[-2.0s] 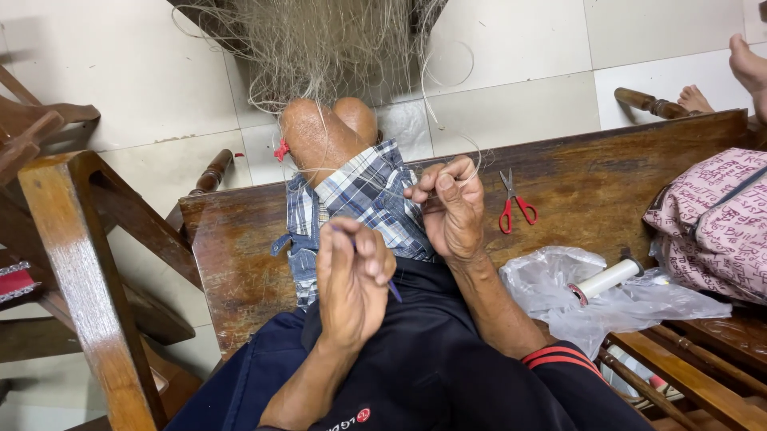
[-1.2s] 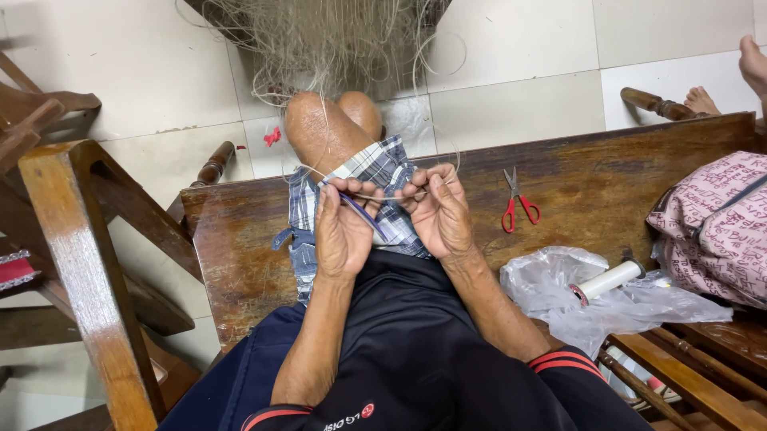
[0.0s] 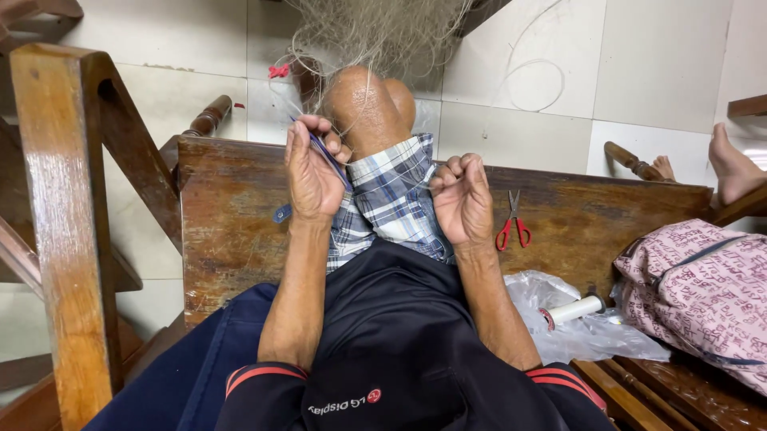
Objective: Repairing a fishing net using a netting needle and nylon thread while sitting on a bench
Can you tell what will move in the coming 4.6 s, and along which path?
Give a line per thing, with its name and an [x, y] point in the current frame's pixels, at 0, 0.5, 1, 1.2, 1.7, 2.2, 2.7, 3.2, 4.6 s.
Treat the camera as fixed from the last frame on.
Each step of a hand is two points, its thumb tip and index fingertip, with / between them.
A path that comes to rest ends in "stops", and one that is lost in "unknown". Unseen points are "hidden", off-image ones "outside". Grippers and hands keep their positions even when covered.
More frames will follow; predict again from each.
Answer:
blue netting needle: [325, 154] [318, 154] [320, 162] [316, 172] [303, 169] [303, 162] [307, 162] [312, 154] [329, 153]
nylon fishing net with white cord: [374, 38] [367, 42] [367, 40] [366, 38] [366, 36] [365, 39] [371, 38] [370, 44] [366, 52]
left hand: [296, 123]/[311, 119] [292, 127]/[307, 123] [292, 134]/[308, 131] [287, 143]/[305, 141] [274, 144]/[293, 141] [272, 140]/[287, 132] [275, 139]/[290, 133] [282, 128]/[297, 122] [299, 123]/[316, 120]
right hand: [473, 159]/[465, 161] [480, 148]/[475, 149] [434, 154]/[432, 142] [417, 153]/[416, 145] [414, 152]/[417, 150] [426, 152]/[428, 157] [431, 148]/[428, 148] [447, 153]/[442, 142] [440, 171]/[447, 147]

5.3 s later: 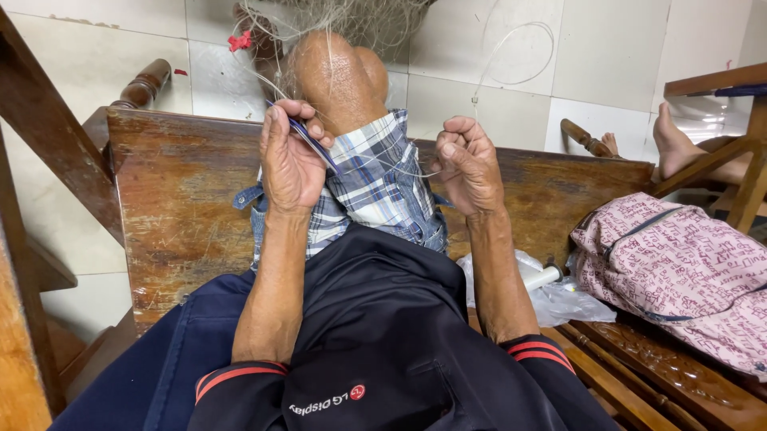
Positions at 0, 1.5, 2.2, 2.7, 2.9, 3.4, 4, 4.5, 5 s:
blue netting needle: [308, 139] [299, 142] [305, 138] [303, 141] [304, 136] [292, 169] [357, 200] [374, 203] [378, 201]
left hand: [276, 108]/[295, 106] [264, 108]/[282, 106] [275, 105]/[294, 104] [275, 105]/[295, 106] [281, 102]/[300, 103] [252, 143]/[277, 134] [317, 170]/[340, 160] [350, 175]/[370, 172] [359, 174]/[378, 174]
right hand: [441, 145]/[448, 124] [421, 156]/[428, 128] [423, 152]/[430, 129] [427, 147]/[439, 126] [428, 148]/[441, 126] [427, 147]/[441, 128] [428, 153]/[442, 133] [425, 153]/[437, 134] [424, 157]/[433, 137]

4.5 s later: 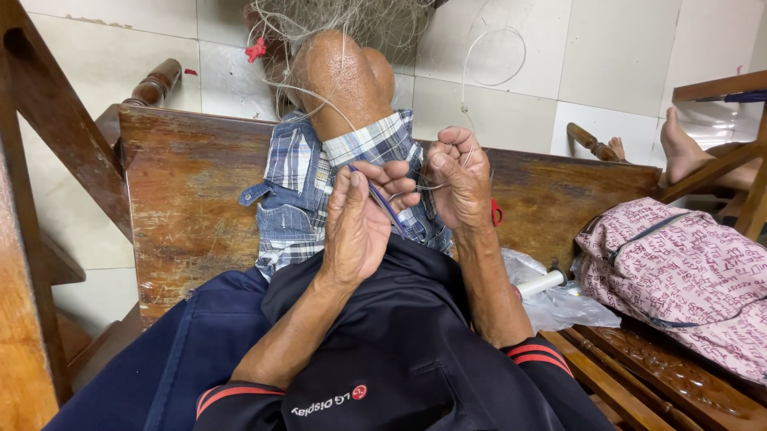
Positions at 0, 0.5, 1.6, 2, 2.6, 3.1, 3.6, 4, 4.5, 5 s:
blue netting needle: [380, 201] [384, 199] [383, 198] [384, 198] [353, 187] [303, 160] [273, 149] [306, 185] [444, 248] [474, 278]
nylon fishing net with white cord: [348, 19] [345, 18] [345, 14] [346, 15] [348, 17] [339, 16] [347, 14] [362, 17] stops
left hand: [356, 174]/[376, 171] [366, 173]/[384, 173] [368, 171]/[388, 173] [369, 171]/[388, 174] [326, 167]/[341, 154] [261, 154]/[270, 136] [269, 157]/[274, 131] [302, 163]/[310, 156] [448, 255]/[459, 250] [484, 284]/[496, 276]
right hand: [432, 153]/[444, 134] [430, 157]/[440, 137] [423, 159]/[429, 139] [425, 158]/[429, 139] [437, 157]/[439, 135] [448, 162]/[446, 135] [455, 165]/[455, 140] [450, 155]/[455, 133] [451, 160]/[457, 136] [448, 160]/[460, 137]

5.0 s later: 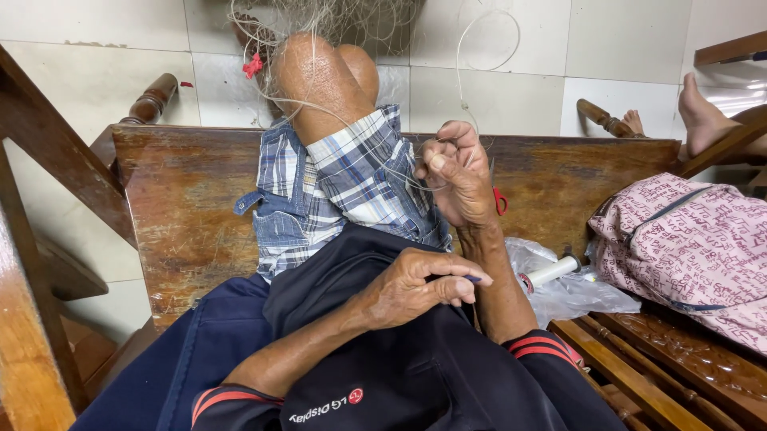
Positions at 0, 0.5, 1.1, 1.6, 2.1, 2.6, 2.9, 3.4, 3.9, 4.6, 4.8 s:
blue netting needle: [463, 278] [472, 269] [435, 224] [410, 185] [402, 176] [424, 184] [421, 181] [411, 179] [407, 192] [400, 217] [400, 229]
left hand: [473, 284]/[486, 275] [484, 275]/[496, 260] [431, 228]/[446, 222] [405, 190]/[411, 180] [402, 181]/[402, 170] [416, 189]/[420, 179] [415, 187]/[420, 177] [408, 183]/[409, 166] [427, 181]/[432, 163] [406, 226]/[416, 212] [397, 257]/[407, 240]
right hand: [432, 157]/[444, 131] [439, 152]/[447, 121] [436, 158]/[448, 132] [437, 169]/[450, 143] [432, 171]/[444, 145] [453, 165]/[465, 141] [450, 167]/[465, 145] [436, 171]/[451, 148] [426, 175]/[442, 150] [416, 177]/[433, 154] [421, 173]/[439, 151]

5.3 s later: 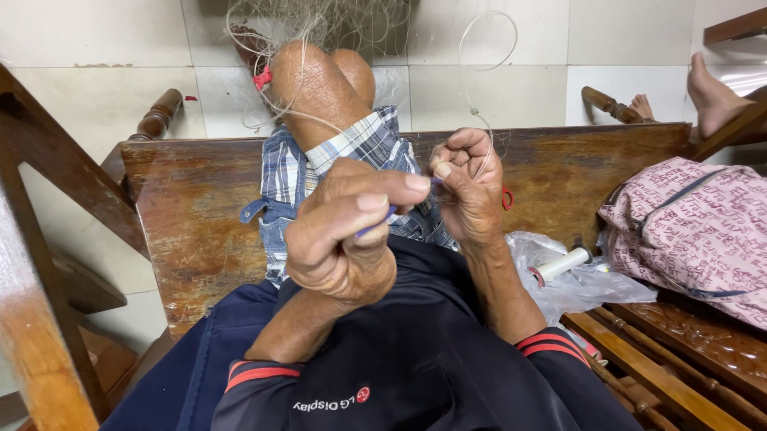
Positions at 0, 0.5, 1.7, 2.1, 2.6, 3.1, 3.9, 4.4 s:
blue netting needle: [381, 218] [451, 108] [504, 103] [418, 76] [443, 52] [440, 58] [455, 56] [467, 62]
nylon fishing net with white cord: [318, 24] [311, 19] [315, 11] outside [335, 0] stops
left hand: [372, 237]/[389, 211] [420, 117]/[442, 83] [478, 116]/[498, 88] [491, 115]/[478, 126] [492, 97]/[473, 124] [478, 111]/[458, 135] [490, 104]/[471, 130] [488, 128]/[475, 145]
right hand: [440, 166]/[454, 142] [462, 154]/[478, 132] [464, 165]/[480, 141] [476, 162]/[496, 135] [478, 166]/[500, 140] [482, 167]/[500, 141] [480, 172]/[500, 144] [474, 179]/[496, 149]

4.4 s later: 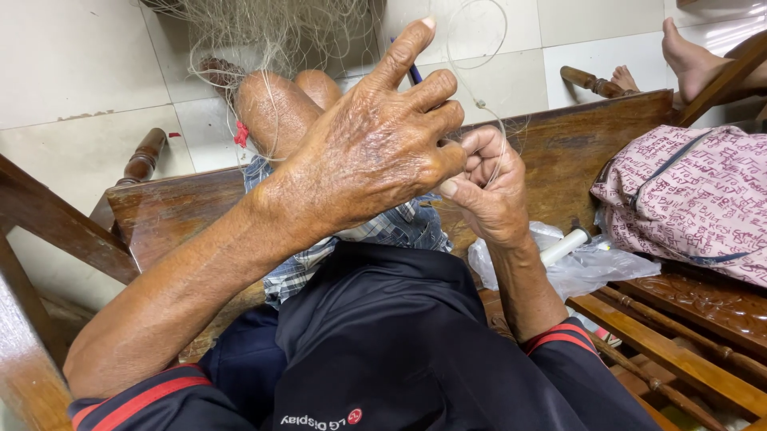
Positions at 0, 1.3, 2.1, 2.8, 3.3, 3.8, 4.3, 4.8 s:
blue netting needle: [415, 75] [366, 122] [441, 194] [480, 232] [514, 290] [521, 295] hidden hidden
nylon fishing net with white cord: [278, 38] [277, 29] [271, 35] [259, 47] [260, 45] [264, 44] [266, 43] [271, 47]
left hand: [446, 136]/[436, 154] [454, 156]/[457, 170] [484, 257]/[502, 255] [543, 316]/[548, 314] [565, 364]/[573, 370] [575, 379]/[583, 379] [515, 366]/[539, 364] [506, 359]/[530, 354]
right hand: [444, 185]/[463, 152] [468, 151]/[438, 148] [455, 137]/[445, 150] [430, 192]/[450, 169] [431, 196]/[450, 169] [432, 199]/[450, 172] [423, 196]/[439, 170] [422, 208]/[434, 179]

